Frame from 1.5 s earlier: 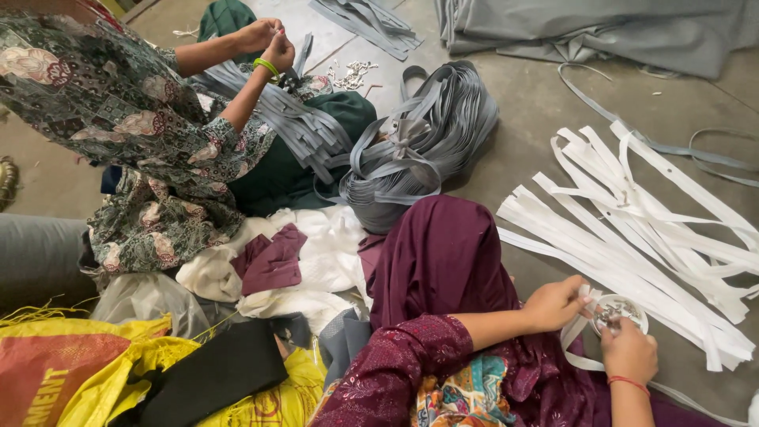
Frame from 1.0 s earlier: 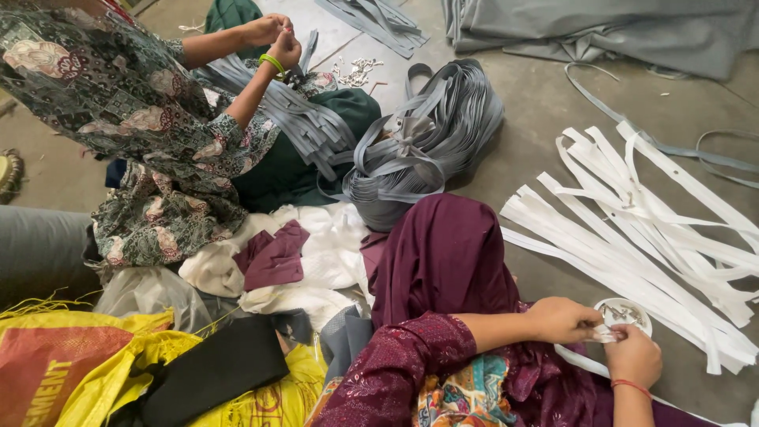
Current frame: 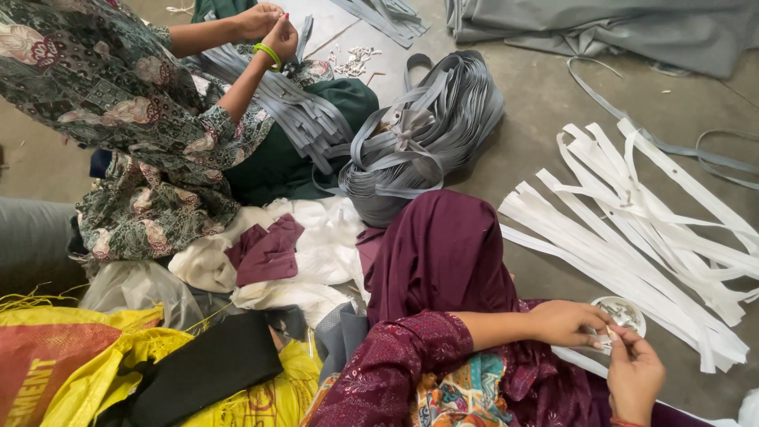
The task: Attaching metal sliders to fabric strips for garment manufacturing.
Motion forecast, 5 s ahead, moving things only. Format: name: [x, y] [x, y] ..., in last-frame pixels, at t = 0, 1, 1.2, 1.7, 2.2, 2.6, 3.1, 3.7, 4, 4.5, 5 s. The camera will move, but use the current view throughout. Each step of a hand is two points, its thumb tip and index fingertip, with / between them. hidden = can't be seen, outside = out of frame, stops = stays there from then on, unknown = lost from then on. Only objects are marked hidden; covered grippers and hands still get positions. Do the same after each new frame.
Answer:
white zipper strip: [581, 361] [586, 364] [586, 364] [583, 358] [582, 355] [584, 353] [658, 375] [666, 373] stops
small metal zipper slider: [610, 330] [612, 334] [611, 332] [610, 336] [601, 320] [605, 323] [596, 318] stops
left hand: [600, 349]/[604, 338] [601, 350]/[604, 343] [602, 348]/[604, 339] [598, 340]/[602, 330] [590, 320]/[598, 308] [594, 330]/[594, 319] [587, 327]/[580, 322] [584, 320]/[584, 320] [586, 322]/[584, 322] [582, 321]/[582, 320] [586, 320]/[588, 315]
right hand: [614, 335]/[613, 330] [618, 338]/[611, 331] [616, 337]/[613, 333] [602, 342]/[608, 332] [597, 329]/[596, 328] [611, 327]/[615, 320] [600, 323]/[602, 315] [597, 322]/[597, 313] [599, 322]/[596, 314] [598, 323]/[596, 316] [597, 323]/[604, 317]

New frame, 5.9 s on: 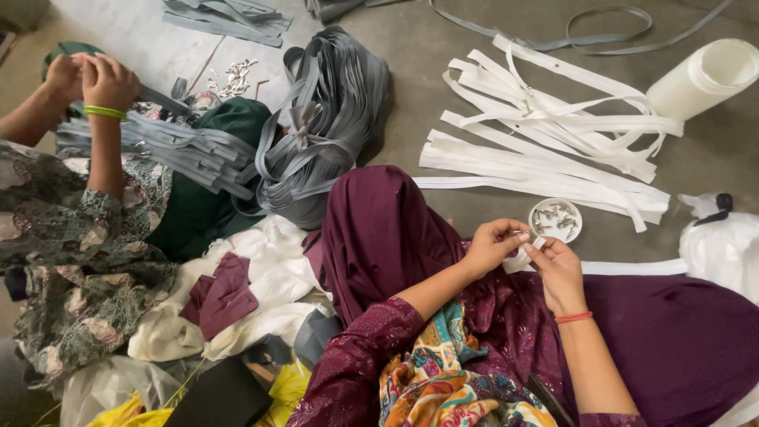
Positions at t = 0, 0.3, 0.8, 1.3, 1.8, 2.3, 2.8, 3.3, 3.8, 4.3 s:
white zipper strip: [593, 268] [598, 266] [602, 262] [595, 263] [594, 262] [598, 262] [592, 271] [580, 277] stops

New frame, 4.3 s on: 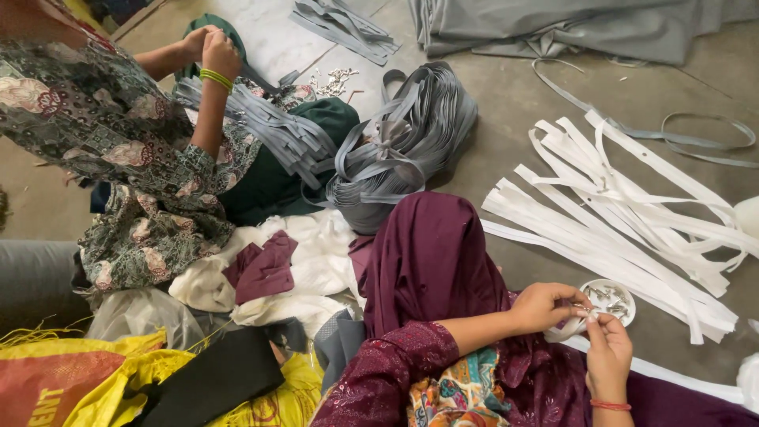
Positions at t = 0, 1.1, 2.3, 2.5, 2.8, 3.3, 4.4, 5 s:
white zipper strip: [638, 366] [637, 371] [643, 372] [644, 369] [593, 319] [641, 212] [619, 179] hidden
small metal zipper slider: [589, 312] [584, 320] [581, 328] [578, 323] hidden hidden hidden hidden
left hand: [583, 314]/[587, 305] [576, 318]/[581, 309] [581, 324]/[585, 322] [581, 319]/[581, 323] [509, 223]/[511, 226] [532, 143]/[534, 147] [525, 238]/[530, 238] [524, 241]/[527, 241]
right hand: [592, 316]/[588, 314] [583, 323]/[580, 322] [594, 324]/[583, 337] [597, 327]/[591, 341] [633, 352]/[632, 369] [758, 296]/outside [594, 230]/[598, 232] [607, 226]/[604, 221]

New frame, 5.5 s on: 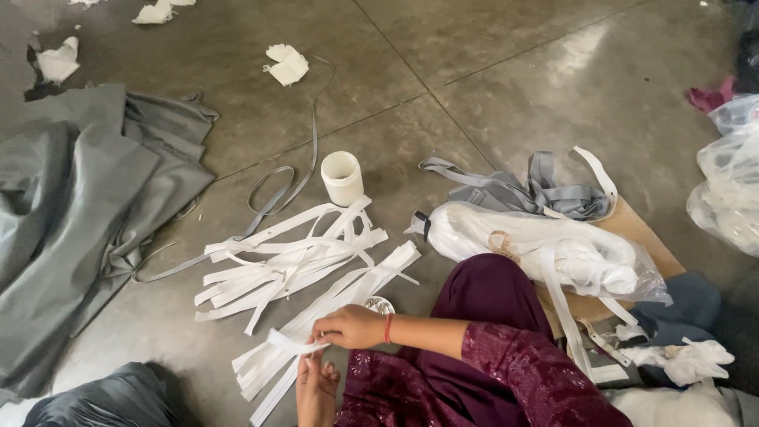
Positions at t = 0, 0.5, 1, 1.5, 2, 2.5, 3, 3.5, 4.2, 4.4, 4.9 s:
white zipper strip: [318, 338] [338, 328] [359, 344] [375, 341] [384, 352] [414, 310] [415, 306] [414, 309] [409, 324] [395, 348] [394, 353]
left hand: [311, 357]/[312, 340] [267, 372]/[263, 362] [290, 385]/[290, 373] [328, 361]/[329, 354] [328, 344]/[330, 343] [344, 340]/[350, 341] [342, 341]/[350, 344] [343, 339]/[349, 341] [328, 342]/[330, 336] [335, 342]/[337, 338] [354, 342]/[358, 341]
right hand: [322, 342]/[320, 337] [392, 299]/[394, 292] [427, 268]/[429, 266] [370, 322]/[373, 316] [368, 353]/[376, 347] [363, 339]/[362, 334] [361, 341]/[359, 341] [360, 340]/[360, 337] [356, 338]/[363, 352] [362, 318]/[369, 320] [375, 303]/[374, 300]

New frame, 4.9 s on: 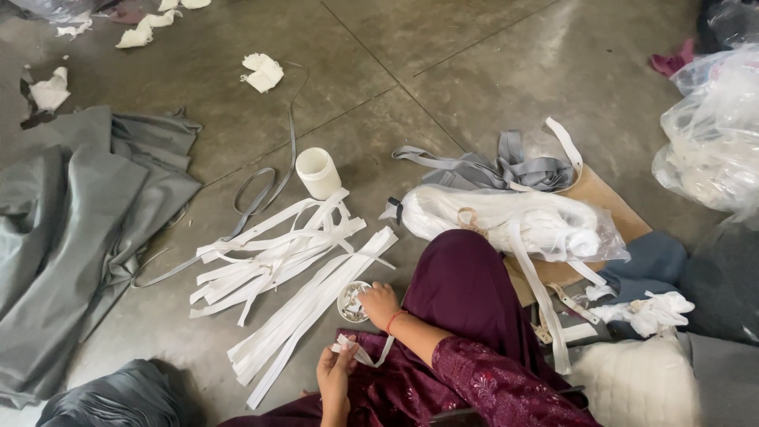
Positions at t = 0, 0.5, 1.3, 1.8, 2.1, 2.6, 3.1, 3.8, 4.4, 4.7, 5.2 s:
small metal zipper slider: hidden hidden [350, 308] [350, 329] [352, 328] [350, 333] [352, 335] [348, 336] [347, 334] [347, 334] [342, 343]
right hand: [364, 304]/[363, 302] [366, 298]/[366, 299] [356, 310]/[354, 309] [359, 333]/[352, 328] [354, 328]/[355, 326] [354, 332]/[353, 332] [362, 338]/[363, 337] [351, 333]/[347, 331] [351, 333]/[346, 327] [352, 333]/[347, 331] [349, 341]/[344, 341]

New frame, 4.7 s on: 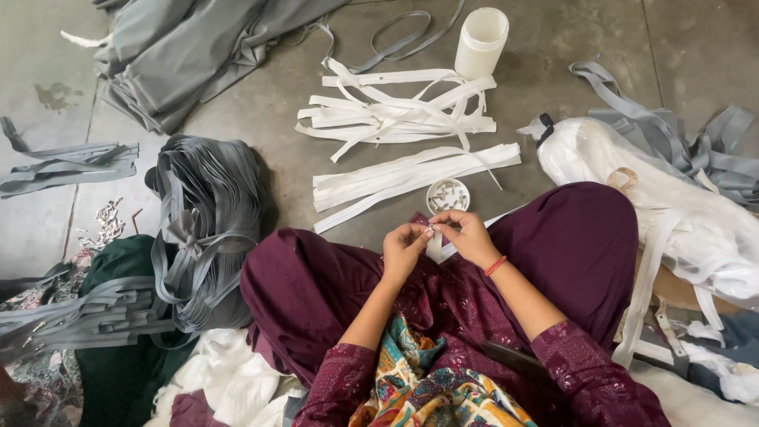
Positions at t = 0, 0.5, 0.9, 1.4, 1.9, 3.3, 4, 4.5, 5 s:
left hand: [429, 233]/[429, 232] [425, 237]/[425, 235] [424, 237]/[421, 231] [422, 238]/[425, 233] [412, 234]/[414, 226] [412, 235]/[415, 226] [414, 235]/[417, 228] stops
right hand: [436, 227]/[432, 223] [432, 233]/[427, 230] [430, 233]/[427, 228] [424, 231]/[423, 222] [423, 234]/[422, 232] stops

